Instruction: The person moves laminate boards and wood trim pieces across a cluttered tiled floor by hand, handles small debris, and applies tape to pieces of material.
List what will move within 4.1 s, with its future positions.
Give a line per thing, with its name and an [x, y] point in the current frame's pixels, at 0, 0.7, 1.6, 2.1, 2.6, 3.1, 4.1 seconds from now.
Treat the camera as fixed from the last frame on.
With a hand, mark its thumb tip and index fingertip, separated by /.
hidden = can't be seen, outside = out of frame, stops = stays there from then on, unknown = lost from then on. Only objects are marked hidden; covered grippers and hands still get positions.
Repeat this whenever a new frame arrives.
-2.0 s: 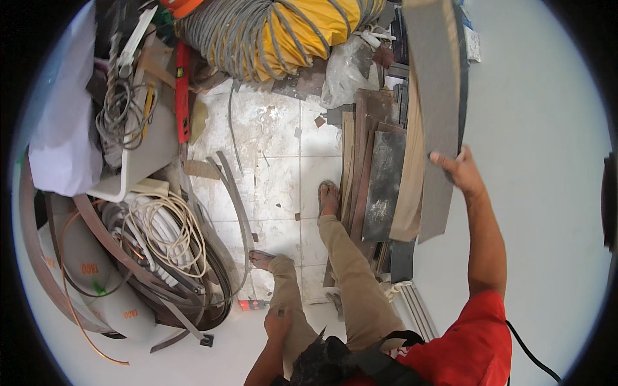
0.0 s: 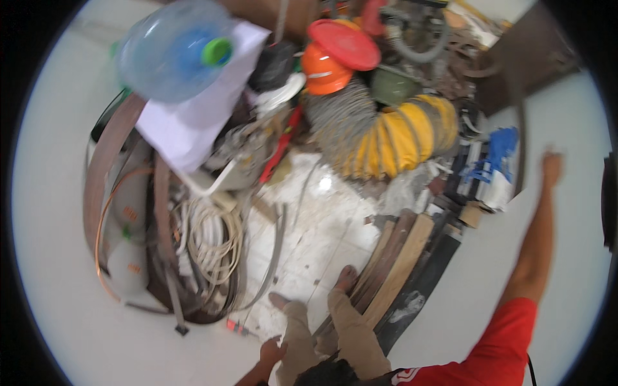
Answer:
small speckled tan laminate piece: [264, 208] [264, 208] [264, 208] [264, 208] [264, 208] [266, 215] [235, 336]
long narrow grey trim strip: [305, 188] [305, 188] [305, 188] [305, 188] hidden hidden [266, 261]
left hand: [281, 348]/[273, 341] [269, 361]/[263, 356] [264, 352]/[254, 342] [267, 333]/[261, 336] [270, 331]/[265, 336] [270, 329]/[266, 333] [270, 335]/[267, 335]
right hand: [529, 160]/[535, 161] [295, 352]/[294, 343] [303, 274]/[307, 268] [250, 214]/[256, 204] [247, 206]/[253, 198] [270, 206]/[271, 205] [241, 327]/[237, 322]

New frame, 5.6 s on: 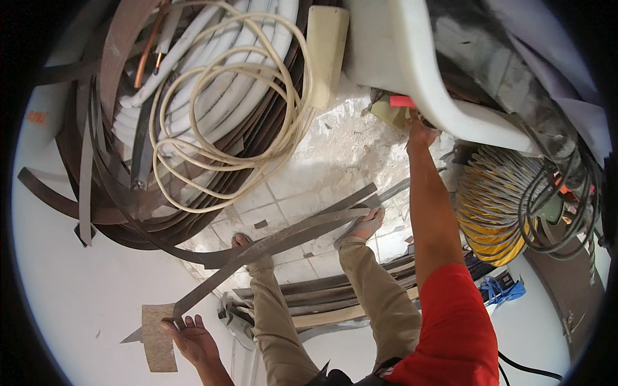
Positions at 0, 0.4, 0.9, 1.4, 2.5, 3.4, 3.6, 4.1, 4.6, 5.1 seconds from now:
small speckled tan laminate piece: [159, 338] [168, 342] [160, 333] [127, 342] hidden hidden hidden hidden hidden hidden
long narrow grey trim strip: [253, 253] [247, 259] [258, 267] [212, 347] outside hidden hidden hidden hidden hidden
wide brown wood-grain laminate strip: [425, 120] [403, 135] [411, 159] [440, 231] outside outside outside outside outside outside
yellow-green sheet scrap: [388, 114] [379, 104] [384, 119] [366, 254] outside hidden hidden hidden hidden hidden
long beige tape strip: hidden hidden hidden [427, 206] [428, 328] outside outside outside [447, 349] outside
rectangular light brown laminate board: hidden hidden hidden [408, 148] [412, 173] stops
red spirit level: [403, 101] [403, 101] [396, 122] [352, 223] [364, 240] stops
left hand: [162, 329]/[168, 314] [170, 329]/[176, 316] [166, 324]/[170, 310] [138, 335]/[149, 315] outside outside outside outside outside outside
right hand: [414, 110]/[433, 117] [418, 117]/[421, 118] [418, 141]/[425, 139] [412, 265]/[406, 245] outside outside outside outside/[364, 376] [443, 350]/[434, 355] outside

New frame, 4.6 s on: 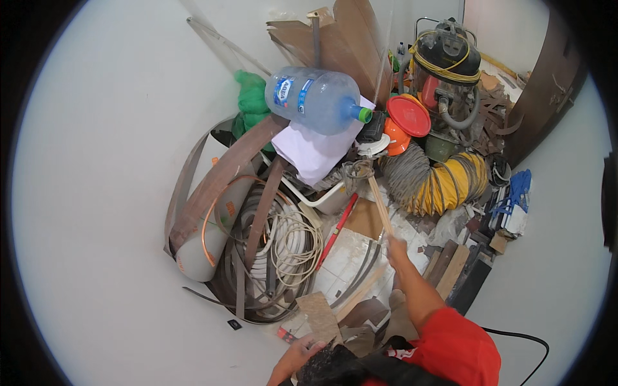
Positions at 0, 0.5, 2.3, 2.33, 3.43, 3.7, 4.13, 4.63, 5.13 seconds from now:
small speckled tan laminate piece: [320, 317] [336, 289] [243, 340] [245, 338] [432, 323] [460, 360] [430, 275] [232, 258] [240, 277]
long narrow grey trim strip: hidden hidden hidden hidden hidden hidden [294, 281] [211, 285] [207, 293]
wide brown wood-grain laminate strip: [365, 312] [321, 347] [306, 319] [310, 318] [351, 338] [389, 350] [355, 314] [302, 284] [280, 330]
yellow-green sheet scrap: hidden hidden hidden hidden [340, 347] [370, 354] [366, 327] [274, 324] [301, 328]
long beige tape strip: [386, 232] [391, 307] [276, 368] [276, 368] [406, 309] [416, 314] [435, 323] [333, 253] [337, 236]
left hand: [324, 342]/[319, 341] [326, 327]/[327, 318] [242, 380]/[255, 367] [242, 380]/[259, 368] [386, 353]/[385, 350] [415, 376]/[412, 369] [394, 310]/[394, 305] [237, 280]/[254, 284] [247, 297]/[257, 294]
right hand: [390, 235]/[391, 240] [404, 331]/[401, 330] [346, 266]/[354, 258] [351, 266]/[362, 261] [427, 384]/outside outside [472, 349]/[462, 358] [442, 273]/[444, 270] [427, 197]/[431, 203]

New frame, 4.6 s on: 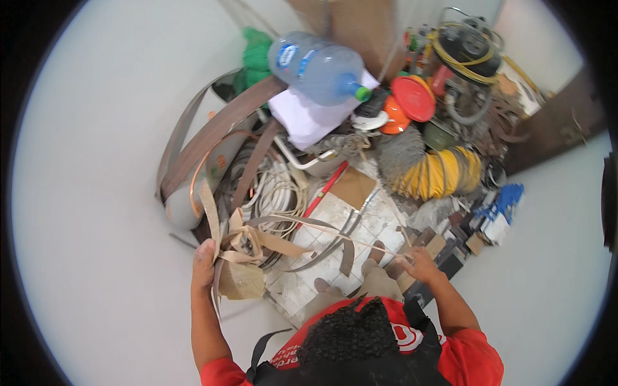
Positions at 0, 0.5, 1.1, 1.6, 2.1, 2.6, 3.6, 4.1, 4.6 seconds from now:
small speckled tan laminate piece: [210, 214] [215, 232] [283, 234] [303, 234] [313, 223] stops
long narrow grey trim strip: [188, 242] [183, 248] [239, 324] [227, 265] hidden hidden hidden hidden hidden
wide brown wood-grain laminate strip: [270, 246] [245, 287] [288, 276] [296, 258] [332, 194] stops
yellow-green sheet scrap: [240, 281] [267, 286] hidden hidden [307, 245] stops
long beige tape strip: [299, 224] [307, 208] [337, 220] [331, 218] [350, 168] [361, 198] [368, 231] [372, 250] [395, 224]
left hand: [211, 239]/[225, 244] [219, 254]/[228, 252] [275, 251]/[268, 250] [287, 233]/[276, 227] [351, 180]/[354, 190] [375, 210]/[372, 223] [325, 245]/[322, 239] [346, 273]/[349, 276] [265, 307]/[260, 304]
right hand: [399, 261]/[403, 258] [400, 188]/[403, 194] [382, 211]/[388, 215] [355, 215]/[354, 213] [368, 211]/[365, 213] [366, 179]/[361, 172] [350, 252]/[353, 247] [363, 205]/[357, 205] [495, 94]/[490, 94]

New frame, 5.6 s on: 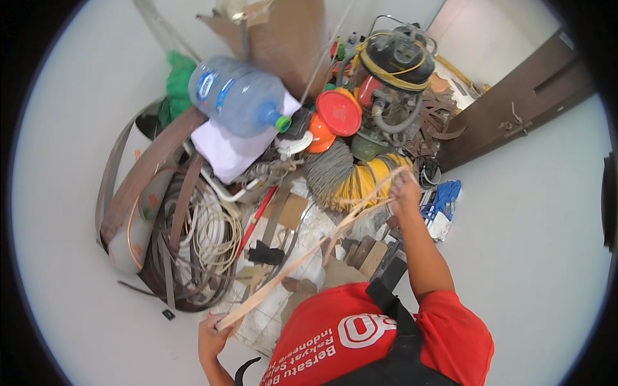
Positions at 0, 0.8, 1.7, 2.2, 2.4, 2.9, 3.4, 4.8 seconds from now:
long beige tape strip: [323, 241] [306, 252] [310, 261] [431, 171] [478, 113] [451, 124] [451, 124] hidden
black cloth: [266, 255] [266, 255] [266, 255] [266, 255] [266, 255] [266, 255] [266, 255] [244, 253]
left hand: [234, 326]/[229, 317] [311, 271]/[311, 254] [281, 264]/[272, 250] [300, 271]/[292, 259] [280, 288]/[269, 279] [293, 297]/[283, 291] [289, 320]/[282, 316] [292, 321]/[287, 324]
right hand: [405, 168]/[401, 173] [324, 262]/[319, 260] [323, 270]/[322, 261] [471, 158]/[473, 155] [494, 117]/[498, 122] [352, 237]/[350, 231] [367, 215]/[369, 212] [274, 248]/[272, 243]

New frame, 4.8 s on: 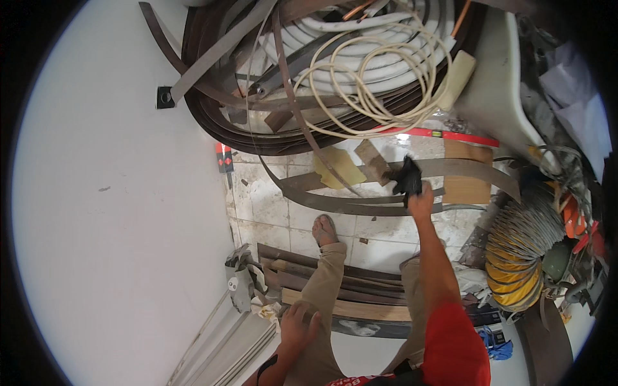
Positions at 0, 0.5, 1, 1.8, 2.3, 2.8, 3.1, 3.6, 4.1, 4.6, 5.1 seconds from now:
small speckled tan laminate piece: [374, 161] [374, 161] [374, 161] [374, 161] [374, 161] [374, 161] [374, 161] [374, 161] [361, 156] [417, 158] [480, 174]
wide brown wood-grain laminate strip: [435, 167] [435, 167] [435, 167] [435, 167] [435, 167] [435, 167] [435, 167] [414, 167] [401, 167] [452, 191] [503, 203]
yellow-green sheet scrap: [337, 168] [337, 168] [337, 168] [337, 168] [337, 168] [337, 168] [337, 168] [337, 168] [336, 169] [395, 163] [458, 170]
right hand: [408, 192]/[414, 182] outside/[413, 376] unknown

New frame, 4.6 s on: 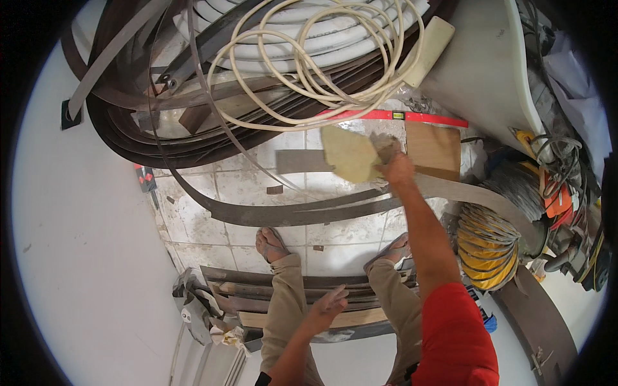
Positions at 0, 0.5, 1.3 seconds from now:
small speckled tan laminate piece: [385, 150] [455, 161] [500, 210]
wide brown wood-grain laminate strip: [425, 184] [491, 184] [526, 253]
yellow-green sheet scrap: [350, 154] [429, 155] [471, 189]
rectangular light brown laminate board: [433, 152] [429, 158] [459, 180]
left hand: [343, 301]/[341, 286] [337, 292]/[331, 281] [252, 212]/[253, 212]
right hand: [376, 169]/[396, 136] [440, 171]/[466, 143] [479, 213]/[488, 208]

